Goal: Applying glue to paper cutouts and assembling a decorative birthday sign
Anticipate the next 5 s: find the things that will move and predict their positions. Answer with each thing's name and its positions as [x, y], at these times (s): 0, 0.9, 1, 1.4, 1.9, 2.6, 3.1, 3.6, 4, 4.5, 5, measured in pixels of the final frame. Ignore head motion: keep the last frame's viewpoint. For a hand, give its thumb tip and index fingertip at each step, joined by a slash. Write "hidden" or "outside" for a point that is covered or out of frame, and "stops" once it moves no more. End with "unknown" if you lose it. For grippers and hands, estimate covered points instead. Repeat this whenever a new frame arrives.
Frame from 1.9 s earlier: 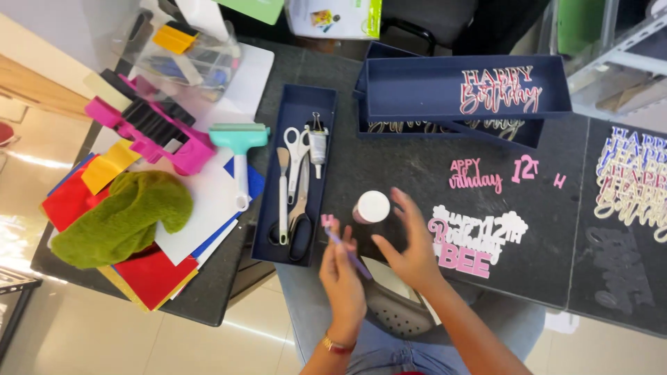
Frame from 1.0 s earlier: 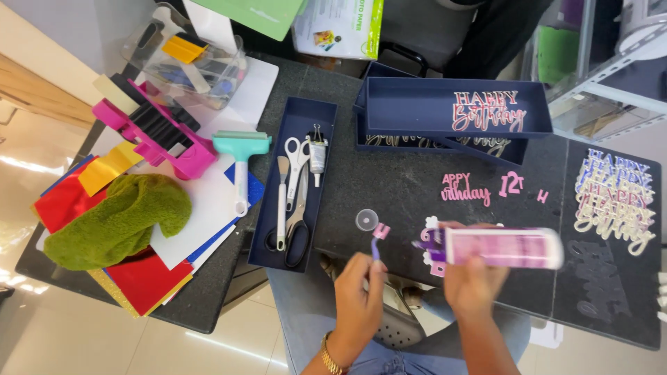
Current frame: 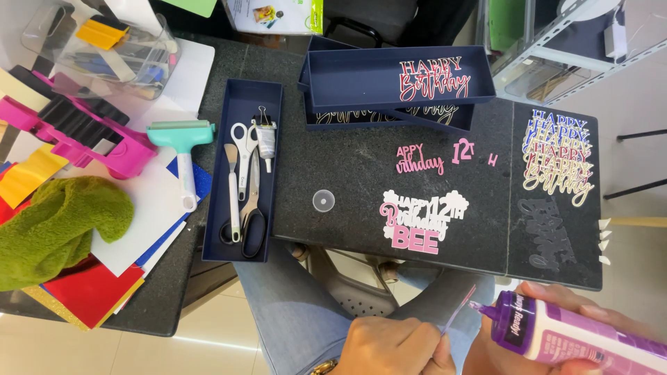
purple tacky glue bottle: [582, 341] [585, 342] [584, 343] [583, 343] [589, 342] [586, 342] [588, 344] [589, 351] [574, 356] [566, 361] [564, 361]
left hand: [414, 340]/[411, 366] [423, 335]/[411, 368] [422, 335]/[411, 368] [423, 338]/[414, 368] [421, 335]/[408, 367] [420, 343]/[416, 370] [420, 344]/[414, 371] [428, 336]/[411, 370] [433, 334]/[408, 371] [431, 337]/[413, 372] [426, 343]/outside
right hand: [579, 353]/[609, 328] [598, 332]/[550, 303] [622, 355]/[576, 314] [625, 373]/[590, 319] [616, 360]/[602, 313] [587, 368]/[605, 318] [609, 371]/[600, 315] outside/[616, 325] outside/[594, 326] outside/[582, 341] outside/[607, 341]

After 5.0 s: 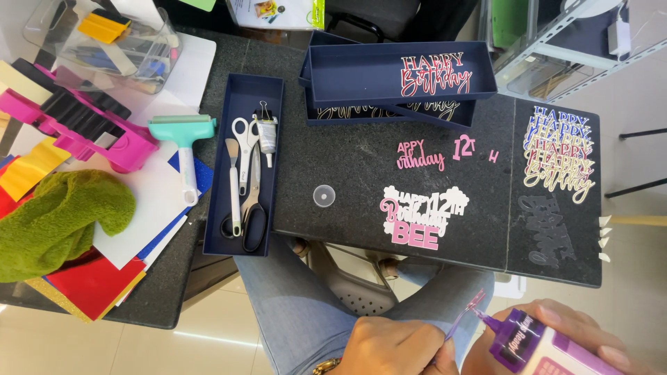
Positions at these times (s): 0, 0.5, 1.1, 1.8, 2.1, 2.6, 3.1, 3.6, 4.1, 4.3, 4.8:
purple tacky glue bottle: [563, 358] [564, 361] [567, 356] [580, 358] [569, 357] [567, 357] [453, 204] [345, 179] [330, 189] stops
purple tweezers: [454, 326] [456, 329] [456, 333] [457, 332] [454, 332] [454, 332] [329, 283] [279, 280] [290, 295] [324, 295] [404, 293]
small pink letter H cutout: [475, 301] [477, 303] [478, 308] [477, 307] [476, 307] [476, 307] [339, 259] [288, 255] [285, 261] [323, 264] [399, 269]
left hand: [426, 338]/[409, 372] [418, 349]/[414, 374] [428, 360]/outside [422, 354]/outside [420, 354]/outside [418, 357]/outside [331, 302]/[317, 329] [280, 294]/[277, 322] [281, 291]/[299, 309] [318, 287]/[330, 304] [403, 284]/[407, 314]
right hand: outside/[607, 339] outside/[615, 344] outside/[604, 336] outside/[624, 338] outside/[602, 335] outside/[601, 336] [422, 207]/[425, 212] [323, 187]/[336, 184] [332, 217]/[354, 188] [354, 283]/[348, 294] [401, 308]/[400, 314]

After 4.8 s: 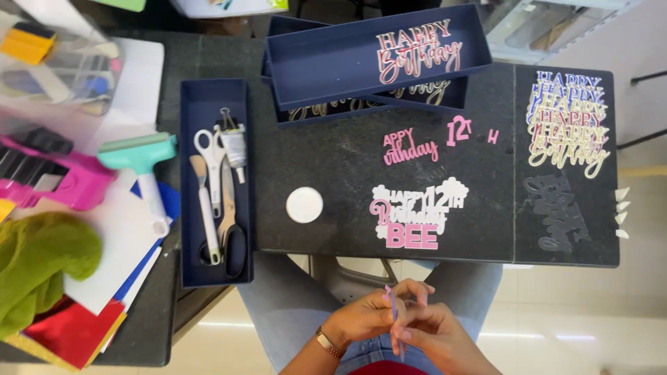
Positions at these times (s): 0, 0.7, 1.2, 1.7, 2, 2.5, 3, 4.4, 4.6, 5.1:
purple tweezers: [395, 316] [394, 248] [384, 228] [382, 232] [382, 230] [381, 230] [418, 243] [410, 217] [413, 219] [421, 217]
small pink letter H cutout: [388, 290] [408, 213] [392, 207] [390, 209] [391, 208] [390, 207] [391, 190] stops
left hand: [392, 310]/[400, 342] [381, 224]/[384, 192] [379, 200]/[385, 182] [383, 208]/[387, 184] [383, 210]/[390, 183] [383, 208]/[390, 181] [381, 207]/[391, 182] [375, 204]/[389, 188] stops
right hand: [395, 330]/[394, 337] [393, 249]/[391, 249] [374, 243]/[373, 243] [378, 246]/[374, 244] [377, 244]/[374, 241] [376, 244]/[373, 241] [406, 245]/[411, 244] [403, 197]/[398, 184] [405, 198]/[396, 187] [413, 194]/[404, 189]

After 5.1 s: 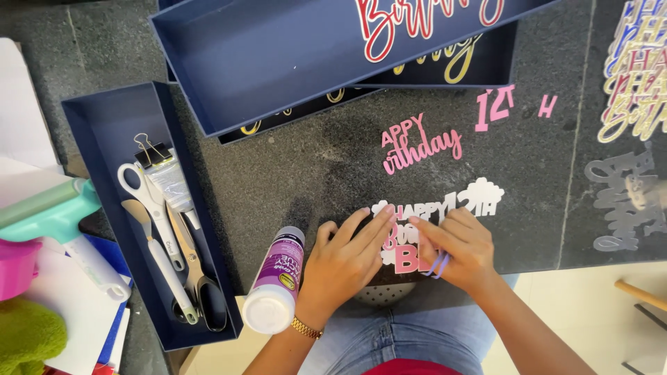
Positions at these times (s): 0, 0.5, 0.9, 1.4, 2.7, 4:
purple tweezers: [439, 264] [480, 142] [543, 174] outside outside outside
pink 'appy irthday' cutout: [420, 145] [415, 146] [433, 159] [512, 281] outside outside
left hand: [375, 242]/[393, 220] [370, 248]/[386, 223] [385, 184]/[365, 149] [459, 262]/[468, 256] outside outside
right hand: [427, 225]/[414, 222] [448, 143]/[462, 142] [470, 168]/[480, 161] [570, 274]/[589, 278] outside outside

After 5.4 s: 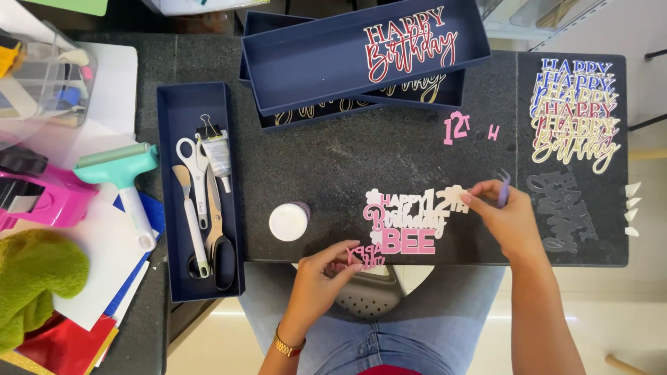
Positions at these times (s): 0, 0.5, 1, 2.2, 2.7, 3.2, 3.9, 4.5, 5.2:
purple tacky glue bottle: [290, 221] [290, 221] [290, 221] [293, 217] [317, 195] [333, 225] [460, 249] [440, 222] [427, 226]
purple tweezers: [503, 191] [531, 153] [458, 211] [480, 202] stops
small pink letter H cutout: [386, 201] [401, 164] [395, 168] stops
pink 'appy irthday' cutout: [363, 257] [376, 243] [368, 218] hidden [315, 255] [315, 255] [315, 255] [291, 226] [293, 228]
white and pink birthday sign: [414, 221] [430, 183] [422, 185] stops
left hand: [360, 267]/[360, 245] [374, 249]/[371, 224] [396, 263]/[387, 225] [350, 256]/[349, 241] [316, 241]/[294, 245] [321, 236]/[303, 204] [347, 248]/[315, 226] [361, 257]/[357, 237] [357, 253]/[354, 234]
right hand: [464, 197]/[470, 198] [488, 153]/[497, 150] [452, 212]/[453, 202] [286, 240]/[282, 195] [300, 209]/[304, 196] [312, 248]/[328, 205] [442, 255]/[455, 233] [426, 221]/[458, 211] [420, 221]/[447, 213]

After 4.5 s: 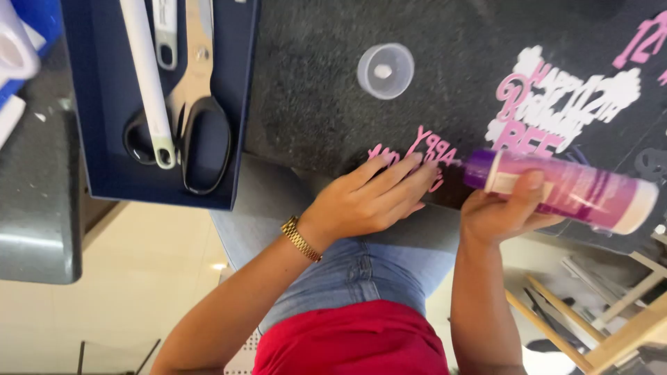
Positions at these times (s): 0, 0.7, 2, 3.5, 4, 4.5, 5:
purple tacky glue bottle: [558, 187] [543, 188] [538, 177] [548, 191] [548, 185] [544, 183] [545, 180]
pink 'appy irthday' cutout: [419, 159] [388, 150] [384, 151] stops
right hand: [533, 176]/[585, 178] [526, 173]/[589, 183] [530, 167]/[579, 170] [532, 179]/[595, 193] [526, 175]/[599, 188] [523, 172]/[584, 182] [526, 172]/[584, 180]

